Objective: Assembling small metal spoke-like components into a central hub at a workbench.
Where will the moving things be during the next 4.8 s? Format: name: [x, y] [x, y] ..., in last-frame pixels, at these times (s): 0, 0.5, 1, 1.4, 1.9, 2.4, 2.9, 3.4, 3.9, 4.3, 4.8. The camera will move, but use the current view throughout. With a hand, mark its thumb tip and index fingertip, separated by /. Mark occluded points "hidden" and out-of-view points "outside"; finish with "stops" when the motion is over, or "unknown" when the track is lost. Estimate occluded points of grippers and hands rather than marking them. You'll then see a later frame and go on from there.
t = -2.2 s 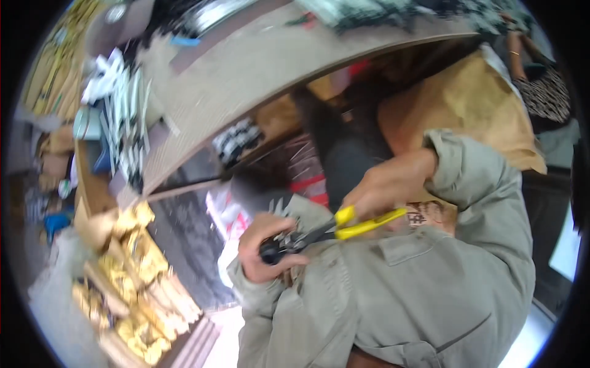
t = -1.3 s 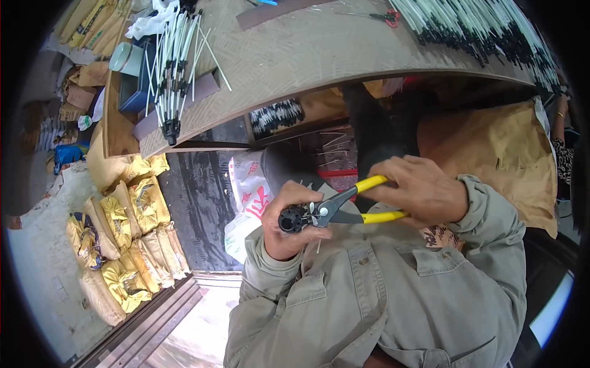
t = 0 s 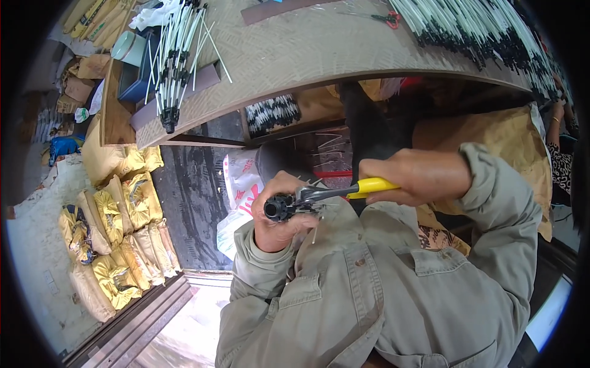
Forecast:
yellow-handled cutting pliers: [348, 190] [367, 177] [366, 170] [346, 25] [349, 38] stops
white umbrella ribs on black hub: [281, 208] [293, 200] [299, 194] [213, 230] [286, 238] [307, 229] [313, 225] [305, 251] [295, 249] [306, 239] [307, 231]
left hand: [325, 226]/[306, 193] [308, 221]/[300, 174] [318, 209]/[308, 169] [141, 265]/[146, 228] [230, 214]/[245, 202] [269, 193]/[277, 182] [298, 229]/[303, 208] [274, 215]/[288, 220] [270, 233]/[277, 229] [283, 222]/[287, 211] [298, 216]/[296, 199]
right hand: [375, 212]/[372, 192] [400, 198]/[399, 178] [403, 190]/[400, 162] [361, 50]/[364, 23] [289, 245]/[260, 218] [310, 252]/[290, 233] [318, 229]/[309, 216] [314, 257]/[308, 247] [305, 270]/[300, 260] [313, 260]/[315, 254] [309, 232]/[319, 227]

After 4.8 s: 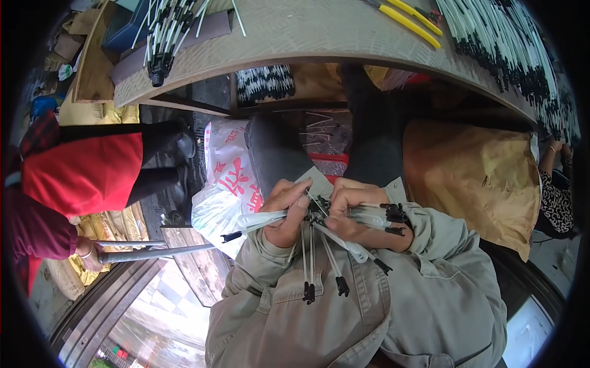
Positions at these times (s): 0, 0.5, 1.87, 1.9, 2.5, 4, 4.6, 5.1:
white umbrella ribs on black hub: [321, 221] [322, 221] [315, 214] [315, 214] [293, 231] [303, 238] [309, 228] [330, 215]
left hand: [306, 201]/[309, 181] [305, 202]/[308, 181] [307, 223]/[308, 214] [312, 229]/[308, 216] [263, 244]/[286, 231] [303, 240]/[304, 236] [313, 229]/[315, 229] [332, 212]/[332, 204]
right hand: [327, 224]/[339, 219] [326, 223]/[340, 219] [322, 219]/[330, 199] [322, 215]/[328, 196] [328, 177]/[293, 120] [322, 211]/[314, 208] [317, 185]/[298, 169] [334, 231]/[340, 196]

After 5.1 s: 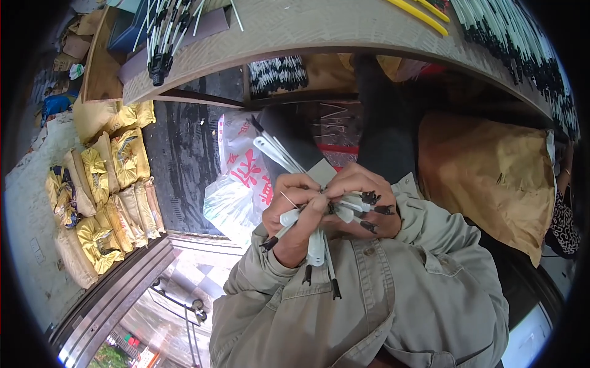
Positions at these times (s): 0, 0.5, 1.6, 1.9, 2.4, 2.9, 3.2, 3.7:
white umbrella ribs on black hub: [320, 210] [320, 211] [325, 210] [326, 200] [319, 185] [317, 199] [321, 195] [310, 196]
left hand: [323, 206]/[324, 198] [319, 227]/[314, 210] [311, 239]/[274, 169] [266, 221]/[275, 163] [304, 185]/[310, 177] [294, 189]/[306, 196] [325, 212]/[316, 202] [313, 206]/[305, 200]
right hand: [324, 226]/[328, 191] [327, 222]/[319, 197] [331, 223]/[322, 200] [332, 208]/[331, 196] [318, 161]/[331, 162] [318, 186]/[327, 186] [320, 168]/[329, 169] [322, 198]/[329, 190]

